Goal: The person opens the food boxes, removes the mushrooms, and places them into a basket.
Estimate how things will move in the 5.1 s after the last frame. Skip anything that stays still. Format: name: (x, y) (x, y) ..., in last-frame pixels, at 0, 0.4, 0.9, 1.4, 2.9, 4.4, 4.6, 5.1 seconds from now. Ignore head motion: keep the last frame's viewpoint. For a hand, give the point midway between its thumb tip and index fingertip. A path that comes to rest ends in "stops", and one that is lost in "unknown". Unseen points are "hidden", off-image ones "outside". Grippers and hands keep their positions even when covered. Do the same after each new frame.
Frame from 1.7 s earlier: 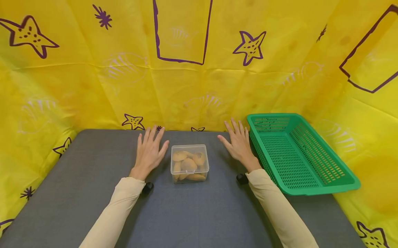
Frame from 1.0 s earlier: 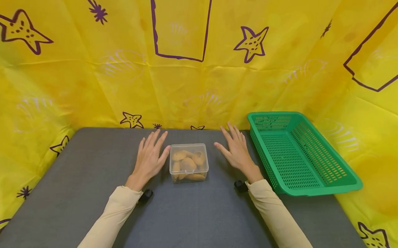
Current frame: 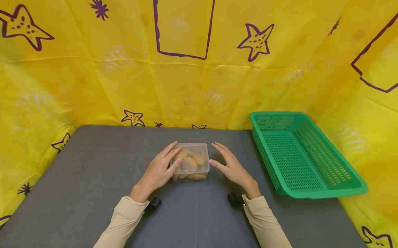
left hand: (178, 154) (179, 155) (183, 161) (188, 168) (190, 173) (191, 172) stops
right hand: (208, 152) (202, 158) (200, 160) (199, 161) (201, 162) stops

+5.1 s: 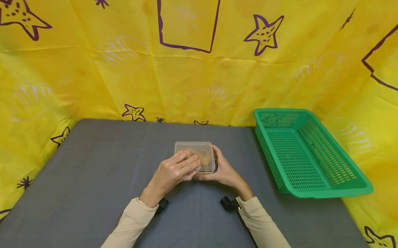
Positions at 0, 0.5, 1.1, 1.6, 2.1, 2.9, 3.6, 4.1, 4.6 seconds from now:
left hand: (195, 167) (193, 164) (182, 155) (178, 153) (178, 157) unknown
right hand: (202, 161) (204, 160) (209, 158) (210, 157) (211, 155) (210, 148) (205, 142) (197, 147) (183, 153)

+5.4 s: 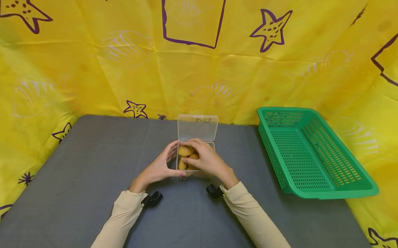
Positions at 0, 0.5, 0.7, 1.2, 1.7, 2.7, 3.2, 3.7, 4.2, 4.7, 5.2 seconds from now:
tan mushroom with slender stem: (185, 152) (184, 153) (186, 150) (198, 146) (215, 143) (260, 143) (283, 147) (298, 155) (310, 160) (308, 166) (304, 171)
right hand: (179, 153) (177, 153) (180, 150) (193, 144) (212, 140) (262, 140) (284, 145) (300, 152) (312, 157) (308, 163) (302, 169)

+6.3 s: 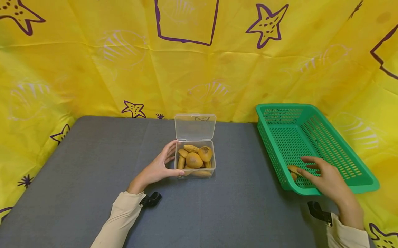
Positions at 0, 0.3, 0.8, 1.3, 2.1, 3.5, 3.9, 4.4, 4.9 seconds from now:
right hand: (299, 164) (298, 163) (287, 162) (270, 162) (228, 163) (192, 161) (189, 161) stops

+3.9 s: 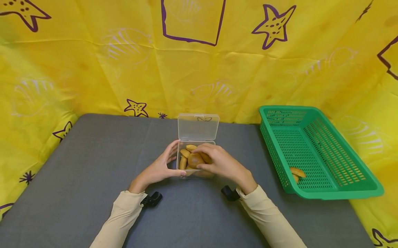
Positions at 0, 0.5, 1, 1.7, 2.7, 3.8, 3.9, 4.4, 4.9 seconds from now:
tan mushroom with thick stem: (196, 161) (195, 162) (196, 161) (197, 150) (228, 140) (273, 147) (278, 148) (297, 151) (304, 155)
right hand: (192, 161) (190, 163) (189, 163) (192, 152) (225, 139) (274, 146) (280, 146) (300, 150) (307, 153)

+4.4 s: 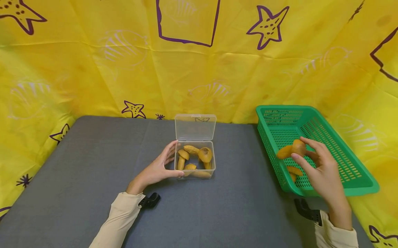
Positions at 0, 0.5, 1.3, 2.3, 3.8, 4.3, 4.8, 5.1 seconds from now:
tan mushroom with thick stem: (292, 149) (300, 153) (292, 158) (279, 148) stops
right hand: (296, 149) (303, 152) (293, 155) (288, 157) (231, 160) (213, 157) (205, 156) (201, 157)

